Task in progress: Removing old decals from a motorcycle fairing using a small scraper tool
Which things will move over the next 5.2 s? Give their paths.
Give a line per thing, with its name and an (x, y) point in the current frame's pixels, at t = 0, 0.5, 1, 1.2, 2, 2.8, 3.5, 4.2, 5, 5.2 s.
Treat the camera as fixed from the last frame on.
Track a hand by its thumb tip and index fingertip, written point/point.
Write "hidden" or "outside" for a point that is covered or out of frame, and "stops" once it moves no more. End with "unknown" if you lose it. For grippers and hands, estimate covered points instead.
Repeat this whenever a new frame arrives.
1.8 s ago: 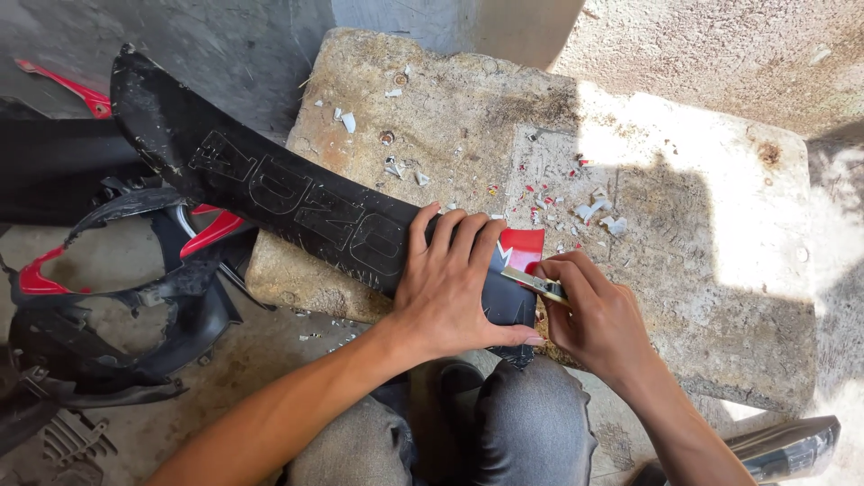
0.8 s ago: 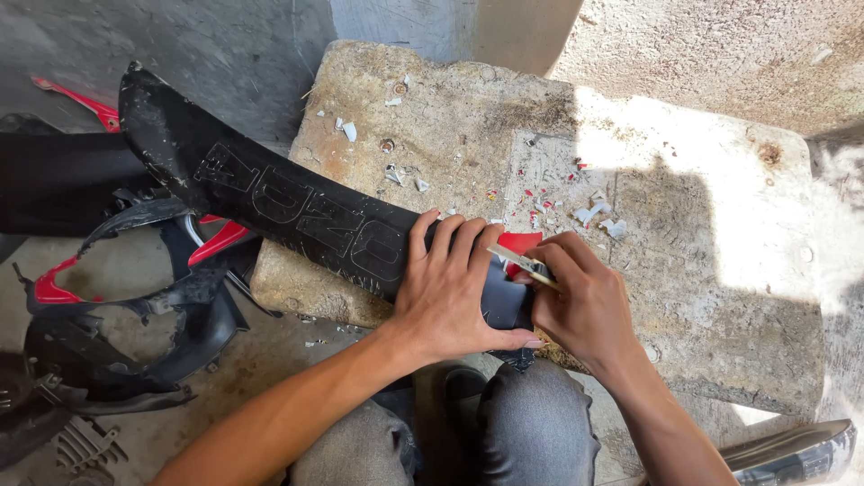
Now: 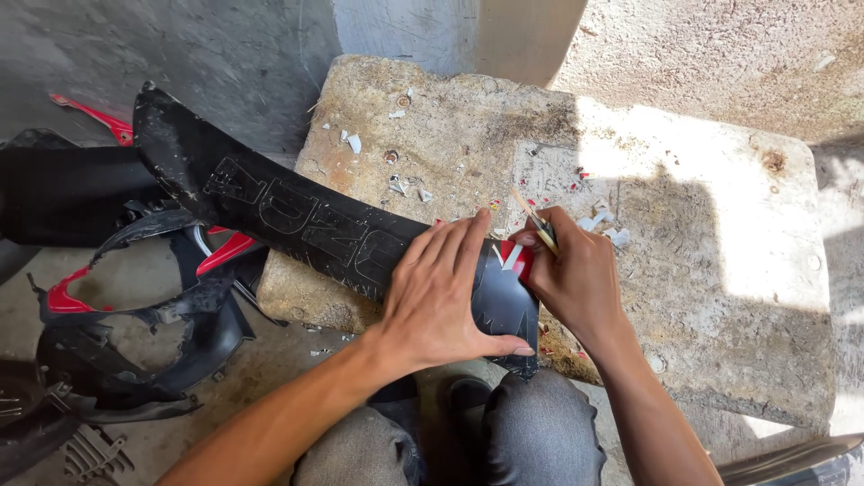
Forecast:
yellow utility knife: (545, 235) (556, 174) (535, 251) (519, 265) (501, 275) (507, 266) (564, 283) stops
left hand: (529, 350)/(481, 206) (517, 356)/(467, 233) stops
right hand: (541, 248)/(531, 232) (552, 180)/(552, 178) (509, 261)/(509, 241) (522, 278)/(511, 257) (508, 278)/(512, 254) (509, 273)/(513, 258) (533, 250)/(528, 236) (507, 260)/(519, 255) (501, 256)/(519, 257) (504, 252)/(523, 256)

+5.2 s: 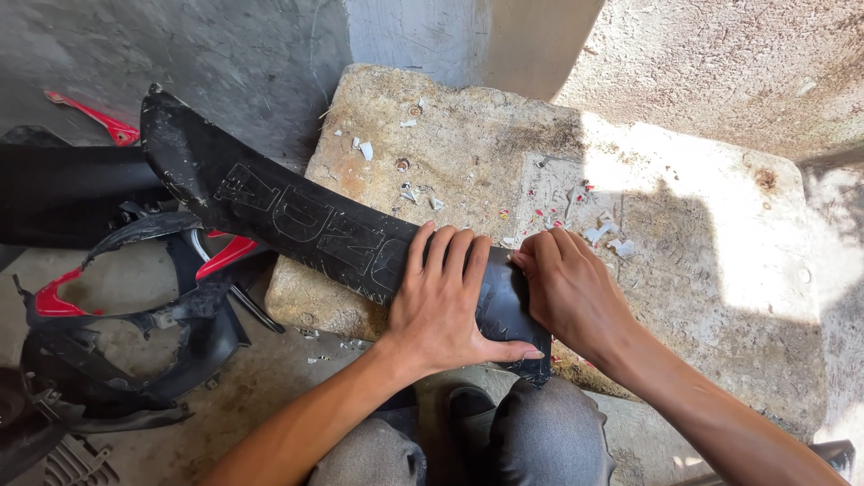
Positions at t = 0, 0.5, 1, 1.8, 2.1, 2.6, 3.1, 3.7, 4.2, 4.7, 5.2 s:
black Honda fairing panel: (339, 235) (340, 235) (341, 235) (340, 235) (341, 236) (338, 235) (335, 233) (375, 202) (387, 190) stops
red decal piece with white backing: hidden hidden (529, 266) (542, 272) (542, 272) (534, 269) (569, 288) stops
left hand: (540, 355)/(484, 242) (541, 354)/(485, 244) (541, 355)/(485, 243) (540, 358)/(485, 243) (543, 356)/(485, 242) (543, 355)/(485, 242) (540, 354)/(484, 242) (520, 357)/(513, 236) (508, 292)/(521, 239) (500, 288)/(525, 237) (500, 290)/(525, 238)
right hand: (517, 257)/(535, 262) (526, 247)/(537, 248) (529, 236)/(543, 238) (580, 260)/(576, 257) (543, 275)/(535, 266) (530, 272)/(545, 282) (549, 264)/(544, 250) (574, 277)/(544, 273) (544, 272)/(536, 268) (548, 270)/(545, 268) (554, 281)/(545, 284)

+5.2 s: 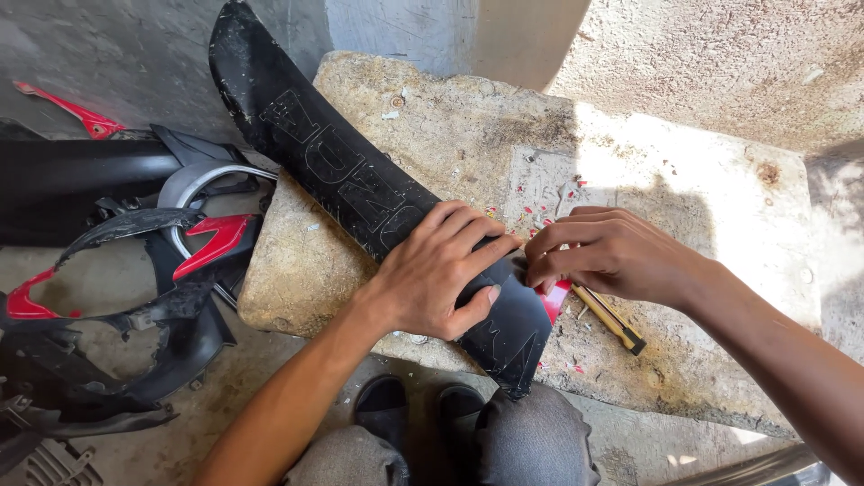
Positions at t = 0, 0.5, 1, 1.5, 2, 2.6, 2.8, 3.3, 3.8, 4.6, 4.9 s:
black Honda fairing panel: (365, 193) (367, 189) (365, 189) (369, 188) (363, 192) (367, 193) (365, 193) (371, 204) (353, 219) (271, 275) (273, 276)
red decal piece with white backing: (553, 297) (553, 297) (553, 297) (553, 297) (553, 297) (553, 297) (553, 297) (553, 297) (563, 273) (558, 259) (561, 262)
left hand: (489, 293)/(515, 238) (496, 293)/(515, 238) (493, 292)/(519, 240) (497, 291)/(517, 241) (493, 295)/(519, 242) (494, 293)/(514, 248) (496, 292)/(515, 250) (522, 311)/(520, 251) (524, 300)/(517, 253) (521, 303)/(508, 254) (518, 305)/(510, 255)
right hand: (546, 282)/(537, 286) (546, 276)/(539, 272) (561, 277)/(538, 259) (547, 280)/(541, 275) (557, 296)/(535, 286) (531, 289)/(536, 281) (535, 289)/(540, 281) (561, 298)/(574, 273) (545, 275)/(560, 278) (539, 282)/(552, 275) (547, 277)/(553, 271)

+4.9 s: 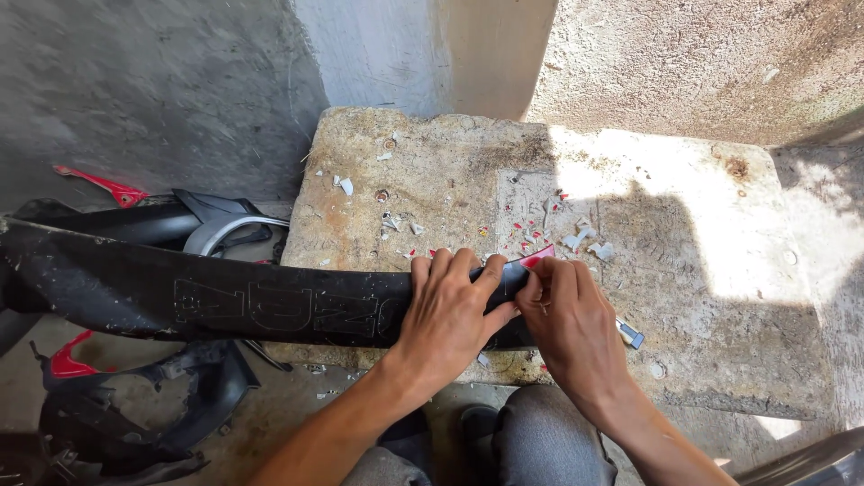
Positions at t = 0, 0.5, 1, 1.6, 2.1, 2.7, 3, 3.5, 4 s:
black Honda fairing panel: (290, 300) (290, 309) (289, 303) (297, 302) (298, 299) (317, 285) (323, 281) stops
red decal piece with white backing: (537, 258) (532, 262) (533, 256) (533, 263) (539, 255) (552, 266) (559, 265) (558, 249) (562, 254)
left hand: (512, 308)/(500, 264) (511, 314)/(494, 269) (511, 309)/(493, 264) (510, 311)/(492, 265) (512, 311)/(494, 268) (518, 306)/(512, 263) (521, 301)/(519, 258) (528, 294)/(520, 250) (525, 294)/(522, 248)
right hand: (535, 279)/(540, 274) (521, 290)/(525, 274) (526, 269)/(536, 271) (512, 277)/(532, 265) (529, 264)/(534, 265) (558, 265)/(553, 275) (569, 269)/(565, 276) (546, 251)/(560, 259) (562, 257)/(560, 262)

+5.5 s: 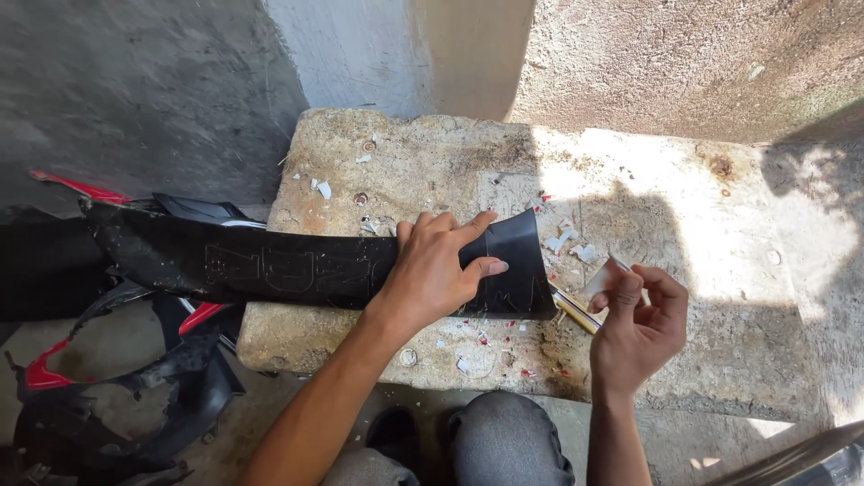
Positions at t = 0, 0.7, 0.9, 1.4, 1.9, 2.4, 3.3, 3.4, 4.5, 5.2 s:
black Honda fairing panel: (317, 267) (338, 247) (344, 245) (360, 256) (351, 264) (360, 257) (414, 226) (441, 222) outside (763, 423)
red decal piece with white backing: (607, 277) (639, 265) stops
left hand: (500, 266)/(493, 218) (476, 229)/(479, 190) (460, 208)/(461, 171) (359, 256)/(356, 216) (521, 313)/(517, 248) (418, 267)/(390, 204) (403, 250)/(446, 181) (422, 242)/(471, 175) (813, 427)/outside (773, 463)/(783, 429)
right hand: (636, 272)/(641, 269) (547, 292)/(579, 252) (495, 305)/(542, 244) (499, 301)/(542, 244) (514, 316)/(539, 271) (499, 293)/(552, 236) (483, 284)/(475, 190) (501, 282)/(502, 187) (813, 449)/outside (739, 416)/(774, 457)

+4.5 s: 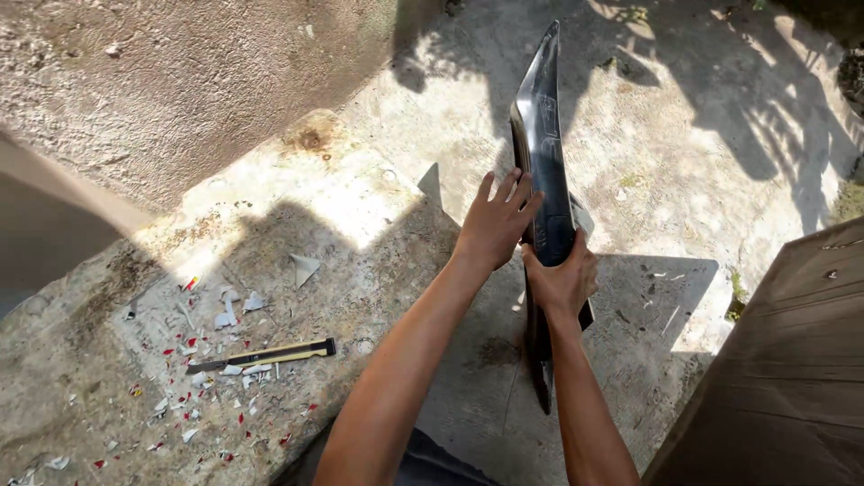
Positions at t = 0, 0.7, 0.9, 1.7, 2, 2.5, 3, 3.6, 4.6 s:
black Honda fairing panel: (547, 216) (540, 226) (539, 224) (537, 226) (532, 220) (527, 216) (506, 222) (481, 200) hidden
left hand: (510, 238)/(538, 193) (539, 265)/(529, 235) (538, 261)/(525, 234) (540, 260)/(524, 234) (547, 258)/(527, 227) (558, 231)/(544, 197) (441, 172)/(427, 148) (171, 282)/(148, 264) outside
right hand: (524, 250)/(580, 230) (523, 239)/(562, 242) (518, 234)/(559, 244) (513, 233)/(549, 236) (513, 231)/(546, 231) (514, 237)/(538, 233) (509, 138)/(515, 133) (227, 252)/(225, 238) outside

